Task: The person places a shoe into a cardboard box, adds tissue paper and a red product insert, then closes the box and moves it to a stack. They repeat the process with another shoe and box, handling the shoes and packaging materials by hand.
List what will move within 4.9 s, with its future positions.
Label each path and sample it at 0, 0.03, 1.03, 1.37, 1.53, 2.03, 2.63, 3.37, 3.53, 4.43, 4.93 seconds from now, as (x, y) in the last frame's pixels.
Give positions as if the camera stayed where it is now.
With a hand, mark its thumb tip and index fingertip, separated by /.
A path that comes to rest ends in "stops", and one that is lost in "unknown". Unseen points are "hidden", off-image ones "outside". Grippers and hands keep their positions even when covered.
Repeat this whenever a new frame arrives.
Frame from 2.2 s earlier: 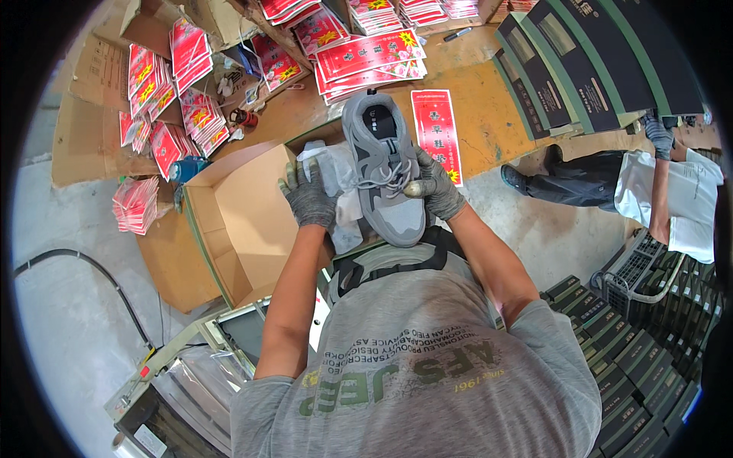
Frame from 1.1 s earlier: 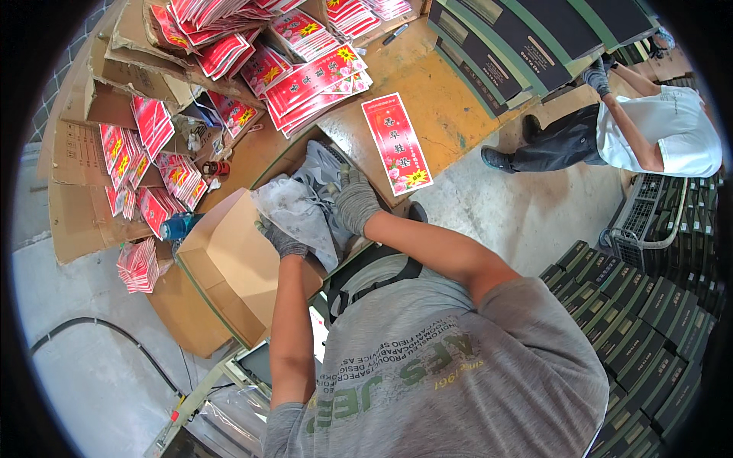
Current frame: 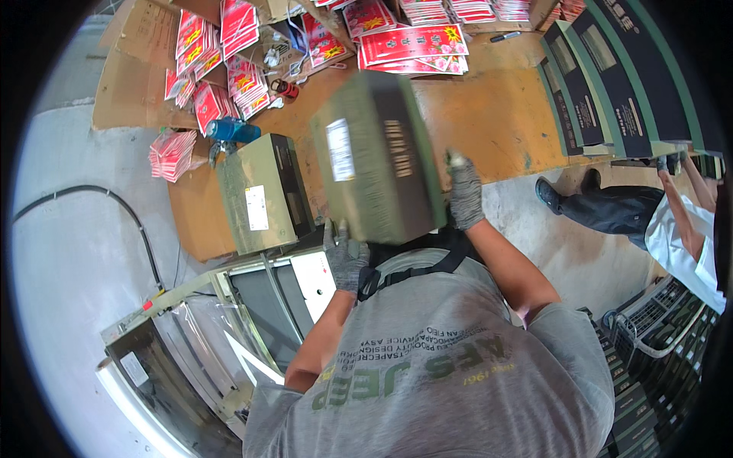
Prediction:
olive green and black shoebox: (378, 160) (379, 159) (392, 153) (401, 146) (400, 145) (396, 145) (396, 145) (396, 145) (396, 145) (395, 147) (391, 157)
small red tape dispenser: (285, 88) (285, 88) (285, 88) (285, 88) (285, 88) (279, 90) (383, 105) (296, 111) (287, 99) stops
left hand: (361, 240)/(341, 221) (361, 242)/(340, 221) (344, 144)/(326, 133) (352, 171)/(346, 167) (324, 121)/(304, 121) (296, 85)/(290, 91) (369, 159)/(390, 169) (317, 112)/(303, 107) (305, 100)/(288, 100) (355, 170)/(358, 170) (360, 188)/(357, 194)
right hand: (439, 166)/(442, 151) (440, 164)/(442, 148) (432, 191)/(442, 177) (438, 177)/(461, 154) (436, 186)/(462, 165) (436, 187)/(461, 162) (387, 122)/(408, 109) (431, 174)/(462, 157) (441, 181)/(469, 173) (434, 176)/(451, 169) (434, 182)/(451, 167)

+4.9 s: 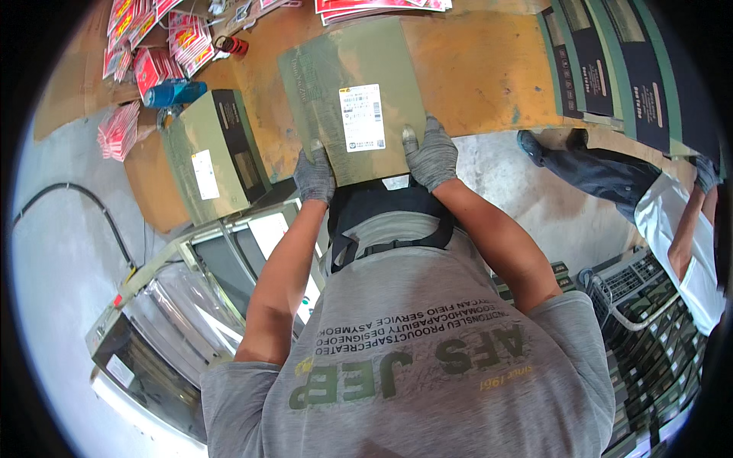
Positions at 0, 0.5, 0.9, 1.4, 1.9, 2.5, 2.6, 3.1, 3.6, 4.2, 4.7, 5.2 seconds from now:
olive green and black shoebox: (354, 103) (355, 101) (357, 103) (365, 107) (365, 108) (333, 104) (290, 111) (189, 175) (189, 178) (185, 178) (203, 178) (265, 125)
left hand: (318, 140)/(316, 144) (319, 137)/(313, 143) (322, 138)/(316, 141) (327, 138)/(324, 142) (326, 138)/(324, 140) (279, 178)/(287, 148) (245, 204)/(247, 167) (203, 224)/(207, 212) (209, 224)/(215, 211) (204, 229)/(212, 214) (211, 265)/(180, 225) (211, 203)/(194, 148)
right hand: (405, 132)/(428, 115) (407, 129)/(427, 112) (418, 134)/(416, 112) (421, 144)/(420, 120) (423, 145)/(419, 122) (409, 132)/(394, 112) (375, 137)/(361, 111) (225, 195)/(246, 147) (220, 200)/(236, 148) (220, 199)/(231, 147) (246, 124)/(255, 126) (350, 50)/(334, 86)

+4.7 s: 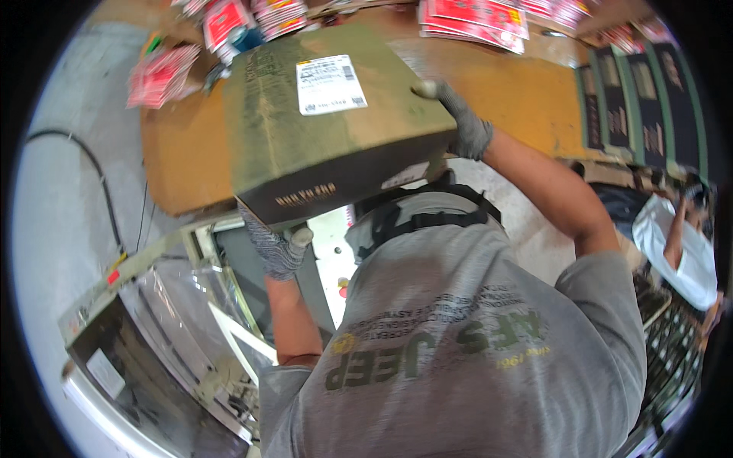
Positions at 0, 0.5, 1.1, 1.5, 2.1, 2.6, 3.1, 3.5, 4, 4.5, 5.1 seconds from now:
red product insert: hidden hidden hidden hidden hidden (439, 107) (460, 96) (481, 105) hidden hidden hidden
olive green and black shoebox: (338, 124) (469, 106) (495, 119) (498, 116) (499, 114) (494, 111) (491, 112) (501, 112) (487, 107) (448, 107) (441, 107)
left hand: (302, 236)/(247, 188) (367, 147)/(326, 91) (349, 102)/(382, 95) (355, 98)/(388, 95) (416, 154)/(441, 131) (449, 156)/(429, 135) (479, 159)/(476, 127) (450, 144)/(403, 106) (332, 144)/(328, 130) (399, 147)/(375, 140) (389, 133)/(382, 132)
right hand: (414, 86)/(381, 98) (501, 65)/(461, 88) (515, 85)/(489, 103) (509, 97)/(486, 111) (485, 180)/(490, 156) (519, 177)/(528, 172) (513, 180)/(520, 174) (509, 181)/(512, 172) (489, 197)/(498, 170) (485, 136)/(485, 134) (480, 124)/(465, 106)

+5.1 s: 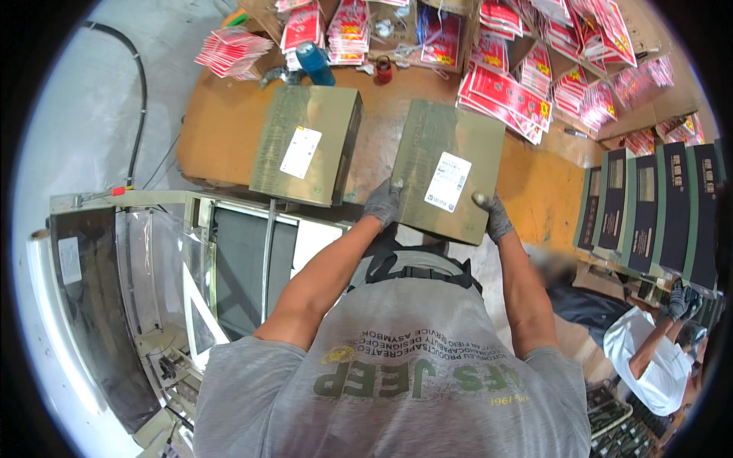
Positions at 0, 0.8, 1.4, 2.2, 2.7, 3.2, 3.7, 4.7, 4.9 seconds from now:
olive green and black shoebox: (447, 169) (287, 148) (271, 123) stops
olive green and black shoebox: (706, 215) (706, 215) (706, 215) hidden hidden (576, 142) (461, 153) (458, 143) (457, 146)
left hand: (400, 182)/(395, 180) (252, 198)/(243, 196) (278, 212)/(283, 205) (346, 156)/(350, 157) (341, 176)/(346, 181) (380, 156)/(380, 152) (440, 134)/(420, 118) (444, 120)/(424, 110) (444, 128)/(422, 113)
right hand: (480, 198)/(474, 181) (322, 183)/(340, 162) (397, 193)/(408, 185) unknown

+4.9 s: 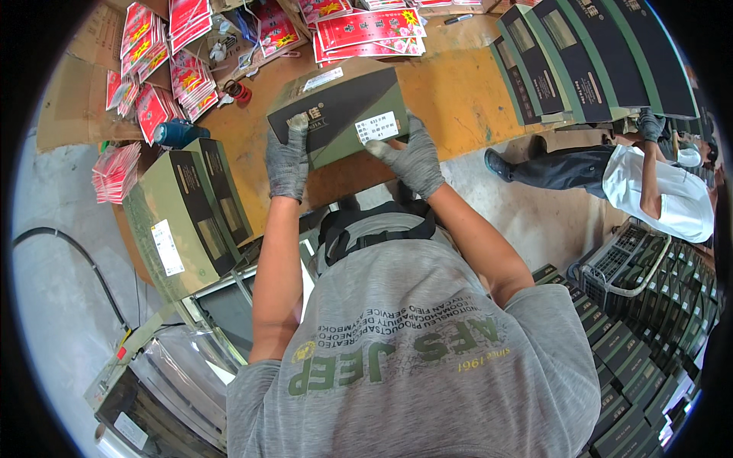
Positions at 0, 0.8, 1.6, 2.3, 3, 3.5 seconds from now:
olive green and black shoebox: (338, 114) (353, 140) (348, 144) (360, 130) (312, 132) (297, 152)
left hand: (304, 116)/(283, 112) (340, 179)/(329, 181) (332, 173)/(321, 186) (323, 187)/(304, 161) (297, 125)/(245, 76) (173, 180)/(137, 168)
right hand: (370, 144)/(392, 115) (400, 168)/(392, 151) (396, 171)/(387, 144) (413, 139)/(391, 138) (407, 93)/(361, 99) (380, 140)/(381, 140)

